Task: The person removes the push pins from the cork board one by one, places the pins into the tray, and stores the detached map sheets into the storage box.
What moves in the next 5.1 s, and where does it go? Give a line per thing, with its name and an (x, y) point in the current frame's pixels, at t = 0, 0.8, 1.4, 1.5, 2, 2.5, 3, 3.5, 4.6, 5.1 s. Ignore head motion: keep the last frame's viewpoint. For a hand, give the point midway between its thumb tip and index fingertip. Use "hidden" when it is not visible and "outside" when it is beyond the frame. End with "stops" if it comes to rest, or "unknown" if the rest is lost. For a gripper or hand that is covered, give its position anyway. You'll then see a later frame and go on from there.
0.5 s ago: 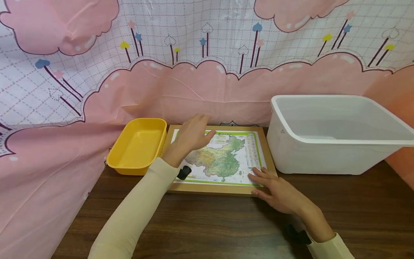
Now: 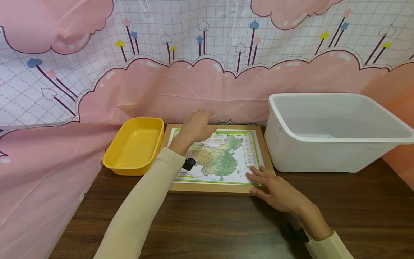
left hand: (218, 120) (219, 136) (219, 139) (219, 139) (215, 140) (216, 137) (217, 136) (221, 134) (223, 130) (221, 123)

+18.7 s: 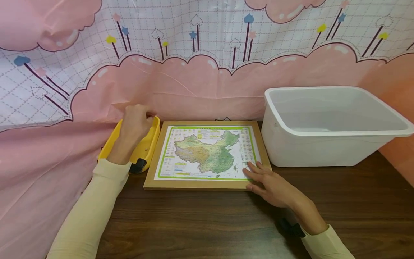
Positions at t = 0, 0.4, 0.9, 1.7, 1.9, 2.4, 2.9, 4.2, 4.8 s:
small dark push pin: (155, 114) (134, 122) (138, 128) (140, 151) (140, 151) (140, 151) (140, 151) hidden hidden
left hand: (158, 115) (137, 121) (140, 128) (144, 138) (145, 138) (149, 129) (155, 119) (162, 120) (168, 125)

